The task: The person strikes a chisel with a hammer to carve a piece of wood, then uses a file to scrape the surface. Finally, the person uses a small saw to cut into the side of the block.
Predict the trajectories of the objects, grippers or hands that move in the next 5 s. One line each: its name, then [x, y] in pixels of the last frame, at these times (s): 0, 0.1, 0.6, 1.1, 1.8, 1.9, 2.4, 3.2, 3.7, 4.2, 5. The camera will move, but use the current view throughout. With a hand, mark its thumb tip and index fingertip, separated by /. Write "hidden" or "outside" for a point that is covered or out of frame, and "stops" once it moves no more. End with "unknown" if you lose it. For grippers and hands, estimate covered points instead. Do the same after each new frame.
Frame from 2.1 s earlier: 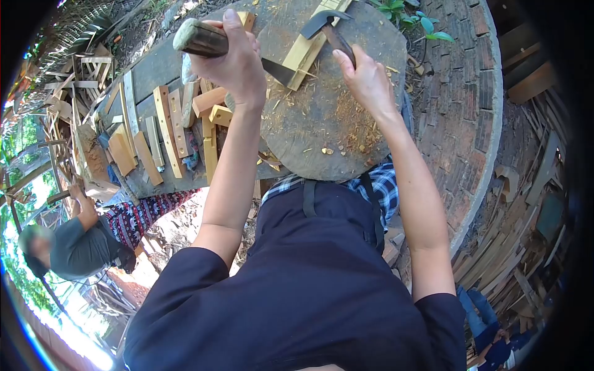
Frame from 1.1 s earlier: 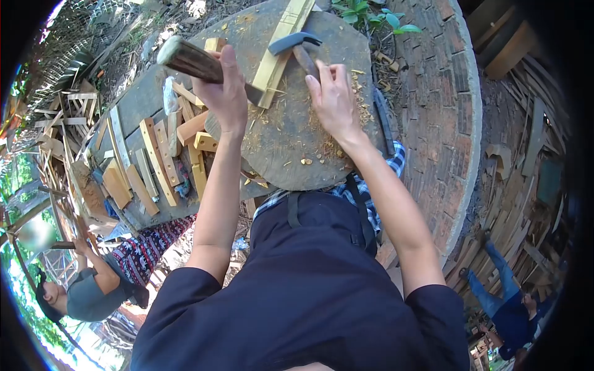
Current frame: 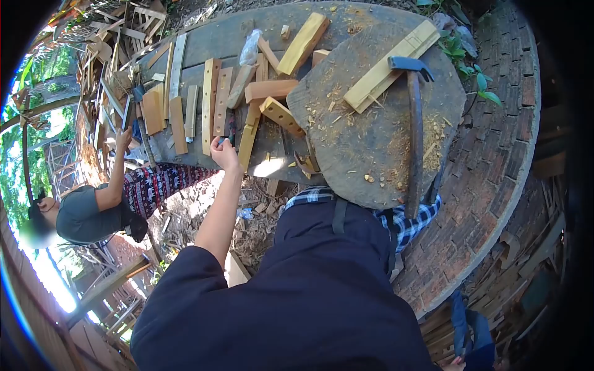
claw hammer: [415, 111] [415, 111] [415, 111] [415, 111] [415, 111] [415, 111] [415, 111] [412, 108] [411, 107] [411, 106] [501, 82]
chisel with smooth brown handle: hidden hidden hidden hidden hidden [486, 262] [340, 153] [335, 68] [347, 61] [355, 57] [353, 47]
left hand: [227, 139]/[219, 137] [227, 140]/[219, 138] [227, 151]/[213, 151] [230, 153]/[216, 151] [245, 132]/[233, 124] [267, 129]/[257, 115] [341, 198]/[348, 167] [292, 10]/[300, 27] [324, 5]/[317, 10] [365, 5]/[344, 19] [384, 33]/[368, 42]
right hand: [508, 291]/[507, 282] [507, 291]/[507, 282] [506, 295]/[507, 283] [504, 308]/[507, 294] [511, 311]/[508, 297] [520, 252]/[511, 242] [351, 140]/[336, 138] [405, 132]/[424, 118] [404, 132]/[423, 117] [407, 125]/[424, 115] [490, 126]/[501, 105]

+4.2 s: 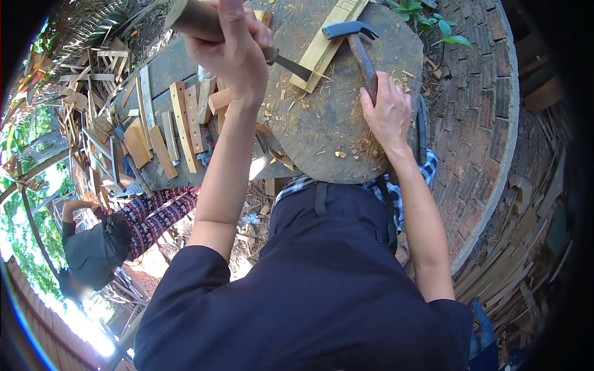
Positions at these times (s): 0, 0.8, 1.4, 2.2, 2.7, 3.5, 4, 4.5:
claw hammer: [367, 70] outside [462, 4] [377, 66] outside [361, 65] [359, 70] outside
chisel with smooth brown handle: [251, 45] [257, 34] [259, 59] [230, 45] [257, 41] [216, 70] [231, 61] [242, 54]
left hand: outside/[232, 15] [280, 8]/[271, 23] [276, 30]/[274, 47] [240, 8]/[234, 23] [285, 17]/[276, 30] [202, 38]/[201, 53] [232, 24]/[225, 36] [265, 26]/[258, 39]
right hand: [364, 90]/[378, 74] [389, 41]/[404, 13] unknown

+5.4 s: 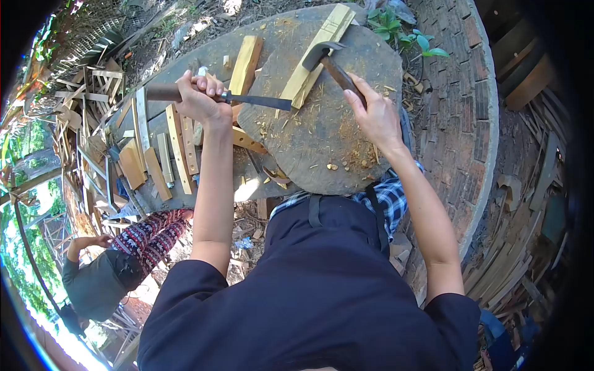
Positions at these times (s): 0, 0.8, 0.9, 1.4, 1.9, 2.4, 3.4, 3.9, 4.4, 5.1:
claw hammer: [346, 83] [347, 83] [347, 83] [346, 83] [346, 83] [345, 82] [302, 95] [366, 27] [345, 56] [344, 79]
chisel with smooth brown handle: [215, 96] [231, 80] [231, 80] [239, 79] [240, 80] [252, 93] [242, 58] [242, 74] [243, 88] [228, 83]
left hand: [186, 72]/[193, 86] [214, 48]/[211, 61] [216, 47]/[214, 60] [234, 48]/[232, 59] [240, 49]/[234, 58] [271, 68]/[255, 71] [283, 66]/[265, 57] [259, 51]/[250, 58] [262, 66]/[250, 69] [210, 53]/[212, 65]

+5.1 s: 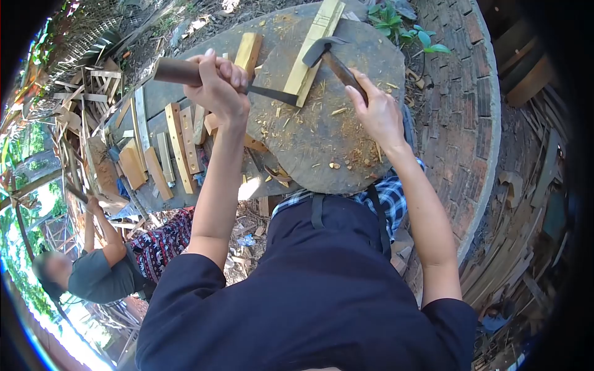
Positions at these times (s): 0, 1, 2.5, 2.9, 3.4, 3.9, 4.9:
claw hammer: [346, 77] [347, 79] [344, 74] [344, 74] [345, 74] [352, 51] [325, 5]
chisel with smooth brown handle: [227, 83] [250, 75] [233, 94] [252, 61] [252, 57] [256, 53] [258, 58]
left hand: [208, 52]/[211, 64] [253, 46]/[246, 54] [208, 65]/[215, 80] [242, 29]/[236, 42] [241, 21]/[238, 36] [269, 26]/[263, 39] [273, 35]/[265, 40]
right hand: [350, 89]/[354, 71] [349, 90]/[353, 73] [347, 83]/[350, 69] [347, 83]/[352, 69] [347, 83]/[352, 69] [356, 63]/[357, 47] [337, 39]/outside

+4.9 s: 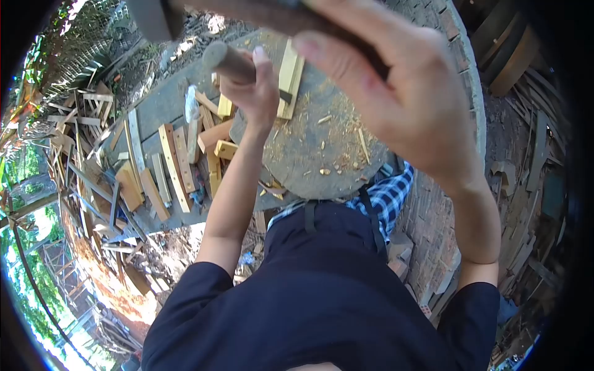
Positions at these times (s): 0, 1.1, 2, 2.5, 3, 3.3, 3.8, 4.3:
claw hammer: [297, 20] [349, 98] [349, 97] [349, 99] [349, 108] stops
chisel with smooth brown handle: [246, 72] [261, 68] [233, 94] [233, 94] [233, 94] [233, 94] [233, 94] hidden
narrow file-like tool with wooden handle: hidden hidden hidden [243, 169] [225, 183] [229, 216] [342, 174] [330, 165]
long grooved yellow wood piece: [291, 70] [291, 70] [291, 70] [291, 70] [291, 70] [291, 70] [291, 70] [269, 85]
left hand: [258, 51]/[251, 56] [265, 87]/[251, 67] [242, 129]/[238, 118] [251, 174]/[246, 180] [224, 202]/[225, 206] [220, 255]/[223, 252] [283, 83]/[269, 70] [262, 79]/[245, 65]
right hand: [308, 46]/outside [349, 105]/[355, 87] [347, 109]/[354, 91] [346, 116]/[356, 95] [348, 118]/[354, 101] [263, 202]/[241, 177] [343, 180]/[349, 147] [330, 173]/[329, 159]

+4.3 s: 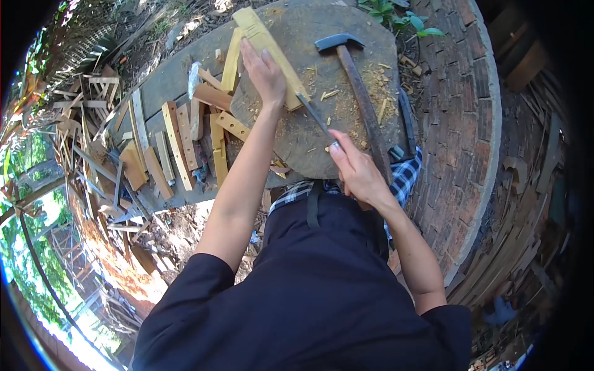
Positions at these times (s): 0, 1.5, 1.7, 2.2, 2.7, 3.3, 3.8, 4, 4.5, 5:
narrow file-like tool with wooden handle: [335, 142] [327, 142] [322, 130] [325, 124] [331, 147] [328, 141] [328, 127] [326, 133] [327, 131] [332, 143]
right hand: [334, 150]/[334, 136] [323, 139]/[327, 148] [321, 129]/[322, 144] [319, 123]/[327, 130] [328, 148]/[333, 160] [330, 139]/[329, 156] [326, 126]/[329, 144] [327, 132]/[326, 151] [328, 127]/[326, 149] [338, 142]/[331, 161]

